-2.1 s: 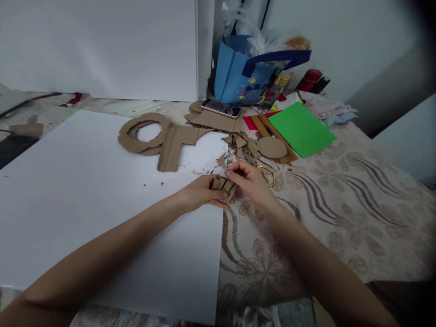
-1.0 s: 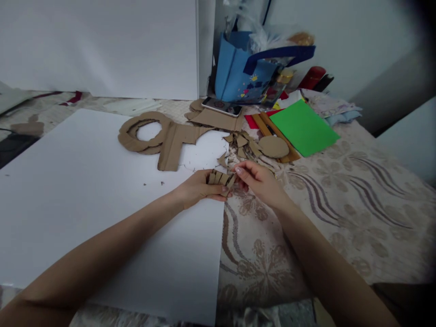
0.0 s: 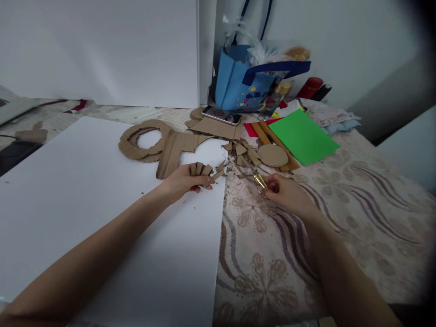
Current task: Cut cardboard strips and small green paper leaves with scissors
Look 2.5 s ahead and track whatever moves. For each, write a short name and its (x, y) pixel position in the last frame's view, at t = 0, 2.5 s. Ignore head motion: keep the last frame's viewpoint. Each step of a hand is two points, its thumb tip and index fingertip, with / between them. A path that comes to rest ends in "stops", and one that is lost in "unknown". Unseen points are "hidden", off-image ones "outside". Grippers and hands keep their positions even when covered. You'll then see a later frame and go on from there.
left hand: (215, 180)/(208, 179) (194, 152)/(215, 163)
right hand: (265, 191)/(265, 185) (266, 174)/(258, 191)

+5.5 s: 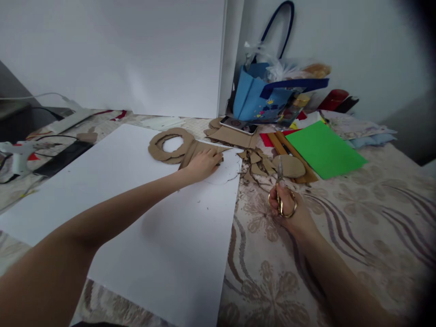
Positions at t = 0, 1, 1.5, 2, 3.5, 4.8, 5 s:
bunch of small cardboard strips: (217, 159) (199, 178) (199, 178) hidden (191, 173) stops
gold-handled scissors: (281, 191) (276, 193) (273, 195) (260, 184) (270, 185) stops
L-shaped cardboard piece: (196, 150) (196, 150) (197, 151) (234, 158) (234, 182) stops
left hand: (218, 167)/(223, 162) (199, 165)/(196, 160) (191, 167)/(185, 162) (216, 174)/(210, 180) (198, 178)/(202, 170) (185, 175)/(185, 173) unknown
right hand: (277, 185)/(272, 199) (272, 185)/(268, 201) (267, 187)/(265, 201) (252, 181)/(251, 186) (255, 183)/(257, 186) stops

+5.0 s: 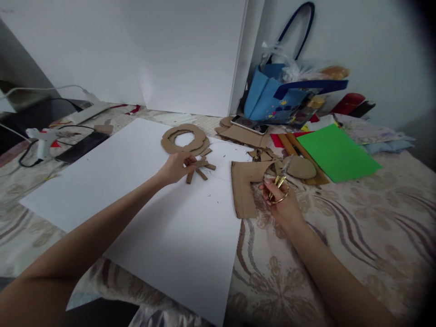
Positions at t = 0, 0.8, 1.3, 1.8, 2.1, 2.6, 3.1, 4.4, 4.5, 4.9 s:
bunch of small cardboard strips: (200, 167) (201, 169) (208, 162) stops
gold-handled scissors: (279, 183) (279, 182) (279, 183) (280, 180) (265, 182) (272, 182) (285, 183) (350, 173) (350, 173) (340, 169)
L-shaped cardboard piece: (245, 178) (245, 178) (245, 178) (245, 178) (247, 178) (249, 171) (251, 177) (317, 164) (317, 163) (299, 166)
right hand: (265, 180)/(267, 184) (264, 181)/(266, 184) (264, 180)/(266, 185) (266, 180)/(267, 184) (251, 191)/(257, 191) (253, 188)/(259, 188) (268, 178)/(271, 184) (332, 167)/(336, 173) (331, 167)/(334, 174) (319, 169)/(324, 171)

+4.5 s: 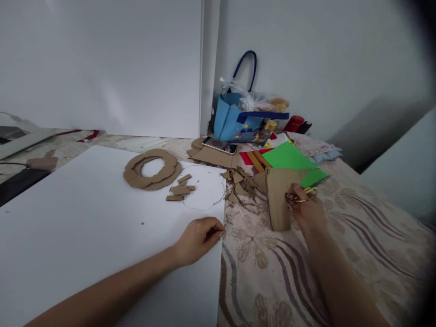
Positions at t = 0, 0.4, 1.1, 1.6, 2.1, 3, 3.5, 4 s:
gold-handled scissors: (307, 192) (299, 188) (269, 193) (268, 200) stops
L-shaped cardboard piece: (281, 185) (266, 188) (252, 193) stops
smartphone: (220, 145) (220, 145) (220, 145) (220, 145) (219, 146) (217, 153) (211, 195) (212, 196)
left hand: (220, 233)/(223, 236) (219, 234)/(223, 237) (218, 235)/(224, 236) (219, 235)/(224, 236) (219, 236)/(224, 236) (219, 230)/(223, 230) (198, 194)/(214, 196) unknown
right hand: (292, 185)/(296, 190) (284, 187)/(288, 187) (269, 199)/(273, 198) (233, 159)/(236, 146) (225, 155)/(229, 141) (220, 163)/(233, 146) (220, 219)/(227, 192) (226, 218)/(228, 200)

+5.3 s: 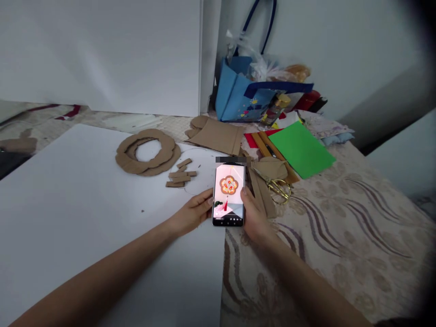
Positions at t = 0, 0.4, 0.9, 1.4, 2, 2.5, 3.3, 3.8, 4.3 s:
right hand: (241, 188)/(231, 181) (242, 189)/(230, 183) (234, 213)/(230, 185) (236, 214)/(229, 187) (232, 225)/(228, 187) (231, 223)/(229, 187) (231, 217)/(238, 178) (231, 215)/(238, 179) (231, 212)/(239, 181)

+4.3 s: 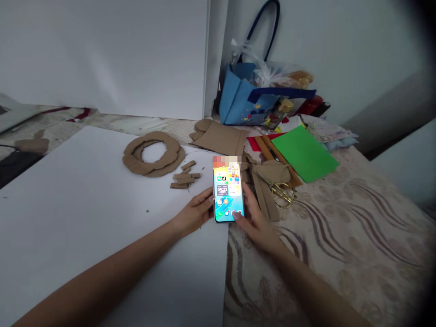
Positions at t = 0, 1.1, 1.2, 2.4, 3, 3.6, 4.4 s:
gold-handled scissors: (279, 190) (279, 190) (279, 190) (279, 190) (279, 190) (279, 190) (297, 189)
smartphone: (228, 190) (225, 141) (225, 136) (221, 129) stops
green paper sheet: (305, 154) (305, 154) (305, 154) (316, 156) (334, 143) (223, 216) (235, 218)
left hand: (217, 198)/(224, 186) (217, 197)/(225, 186) (216, 195)/(225, 188) (226, 209)/(232, 206) (226, 210)/(232, 206) (218, 197)/(218, 192) (221, 202)/(220, 194)
right hand: (235, 214)/(242, 183) (234, 162)/(238, 122) (234, 151)/(233, 115) (295, 179)/(295, 173) (335, 169)/(324, 170) (240, 219)/(234, 214) (284, 189)/(282, 192)

